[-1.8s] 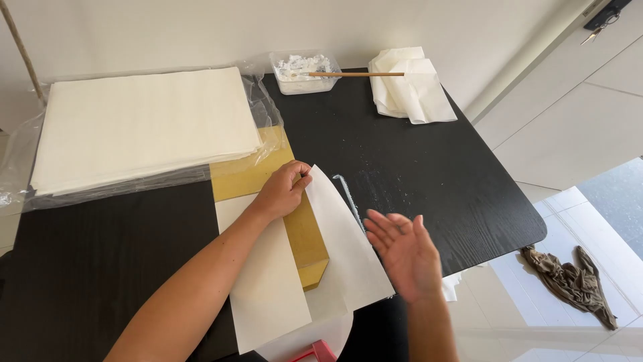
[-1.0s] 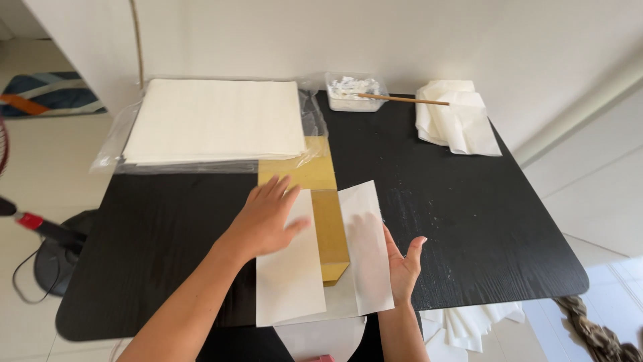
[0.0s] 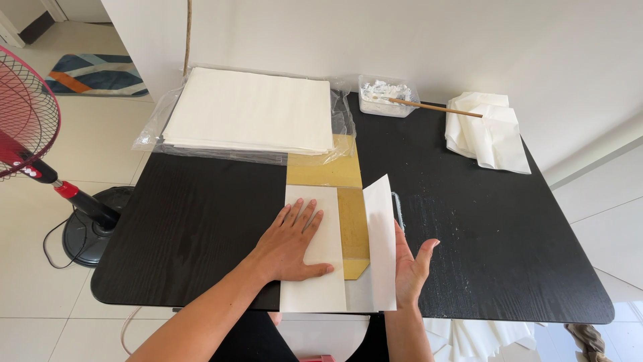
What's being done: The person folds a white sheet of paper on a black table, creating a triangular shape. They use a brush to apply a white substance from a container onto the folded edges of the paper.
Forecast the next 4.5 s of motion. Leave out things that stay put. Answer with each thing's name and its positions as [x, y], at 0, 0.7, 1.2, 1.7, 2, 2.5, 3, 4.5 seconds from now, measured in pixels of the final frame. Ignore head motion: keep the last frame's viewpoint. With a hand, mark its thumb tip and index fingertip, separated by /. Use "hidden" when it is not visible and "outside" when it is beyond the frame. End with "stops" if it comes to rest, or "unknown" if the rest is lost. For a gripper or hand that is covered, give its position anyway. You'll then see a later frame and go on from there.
white paper sheet: [337, 249] [328, 249] [329, 249] [330, 248] [329, 247] [330, 247] [328, 267] [322, 257]
left hand: [333, 267]/[322, 211] [334, 272]/[328, 219] [336, 311]/[348, 291] [319, 307]/[323, 275] [327, 324]/[322, 272] [326, 309]/[313, 259] [325, 332]/[308, 279] [297, 260]/[306, 255]
right hand: [436, 239]/[385, 215] [369, 207]/[350, 212] [352, 175]/[346, 185] [336, 243]/[343, 207] [338, 296]/[352, 239] [341, 312]/[357, 257] [337, 337]/[350, 283] [348, 266]/[353, 246]

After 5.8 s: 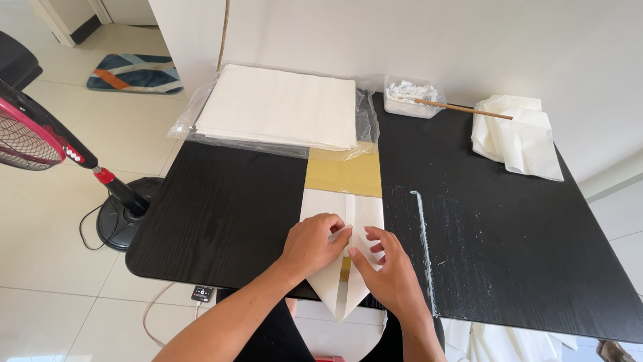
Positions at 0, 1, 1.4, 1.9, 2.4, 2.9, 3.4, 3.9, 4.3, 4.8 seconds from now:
white paper sheet: [344, 247] [346, 243] [347, 246] [346, 243] [349, 241] [348, 241] [348, 242] [348, 241] [349, 240] [347, 234]
left hand: [350, 229]/[341, 237] [342, 274]/[337, 245] stops
right hand: [353, 249]/[364, 231] [359, 248]/[362, 219] [372, 252]/[377, 230] [387, 248]/[378, 230] [396, 253]/[381, 232] [404, 255]/[382, 232] [408, 256]/[383, 232] [417, 256]/[388, 231] stops

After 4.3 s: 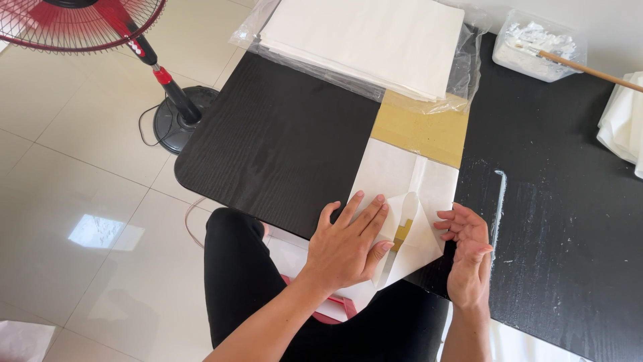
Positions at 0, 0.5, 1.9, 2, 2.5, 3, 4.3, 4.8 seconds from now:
white paper sheet: [408, 207] [407, 200] [408, 200] [407, 200] [405, 204] [403, 200] [408, 195] [409, 191]
left hand: [388, 241]/[386, 207] [390, 240]/[386, 205] [388, 238]/[386, 204] [386, 236]/[386, 205] [379, 242]/[391, 212] [387, 228]/[402, 202] [393, 248]/[396, 209] [399, 258]/[397, 203]
right hand: [490, 250]/[454, 208] [493, 248]/[457, 209] [496, 252]/[457, 210] [493, 250]/[455, 210] [416, 236]/[423, 211] [408, 231]/[413, 203] [410, 248]/[420, 212] [400, 257]/[424, 207]

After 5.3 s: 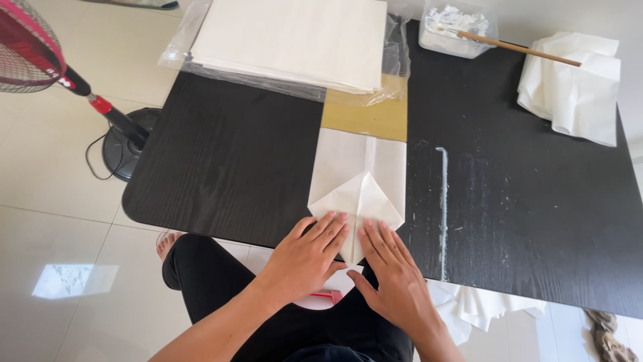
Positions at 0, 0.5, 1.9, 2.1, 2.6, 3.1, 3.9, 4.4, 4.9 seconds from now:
left hand: [346, 264]/[348, 225] [346, 256]/[348, 232] [343, 245]/[352, 231] [348, 234]/[338, 195] [356, 222]/[345, 191] [356, 197]/[355, 184] [362, 180]/[363, 175] [366, 177]/[362, 171] [360, 179]/[363, 174]
right hand: [349, 271]/[360, 229] [366, 258]/[358, 238] [374, 252]/[373, 238] [371, 246]/[384, 222] [365, 214]/[378, 187] [371, 198]/[374, 193] [380, 190]/[376, 178] [376, 181]/[373, 177] [371, 179]/[370, 178]

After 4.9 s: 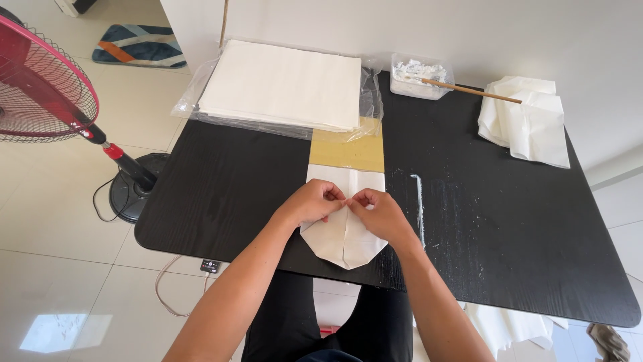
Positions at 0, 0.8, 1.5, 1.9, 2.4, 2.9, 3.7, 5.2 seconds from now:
wooden-handled brush: [466, 90] [466, 90] [466, 90] [471, 78] [504, 63] [467, 149] [425, 172] [451, 182]
left hand: [341, 205]/[344, 201] [327, 233]/[330, 238] [315, 251]/[335, 238] [334, 228]/[337, 221] [332, 214]/[340, 211] [332, 210]/[338, 210] stops
right hand: [350, 203]/[350, 203] [363, 240]/[353, 237] [443, 145]/[449, 139] [477, 73]/[472, 75] [519, 54]/[509, 65] [466, 141]/[463, 146] [407, 170]/[408, 174] [431, 180]/[428, 182]

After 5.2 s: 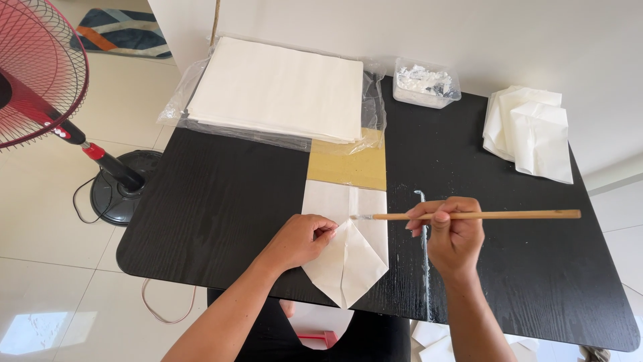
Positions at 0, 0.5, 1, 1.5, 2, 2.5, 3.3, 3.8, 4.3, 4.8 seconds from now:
wooden-handled brush: [465, 215] [439, 215] [436, 222] [458, 236] [474, 250] [469, 268] [491, 279] [454, 278] [410, 274] [423, 269]
left hand: [328, 233]/[335, 233] [328, 236]/[336, 233] [329, 234]/[335, 233] [329, 236]/[335, 233] [333, 233]/[338, 231] [337, 246]/[345, 223] [356, 255]/[343, 222] [338, 255]/[343, 220] [337, 255]/[340, 215] [336, 256]/[338, 212]
right hand: [444, 213]/[439, 212] [414, 210]/[415, 214] [413, 219]/[413, 223] [439, 234]/[439, 234] [452, 243]/[453, 245] [430, 265]/[439, 259] [449, 268]/[454, 261] [413, 275]/[425, 258] [373, 272]/[389, 260] [391, 267]/[400, 258]

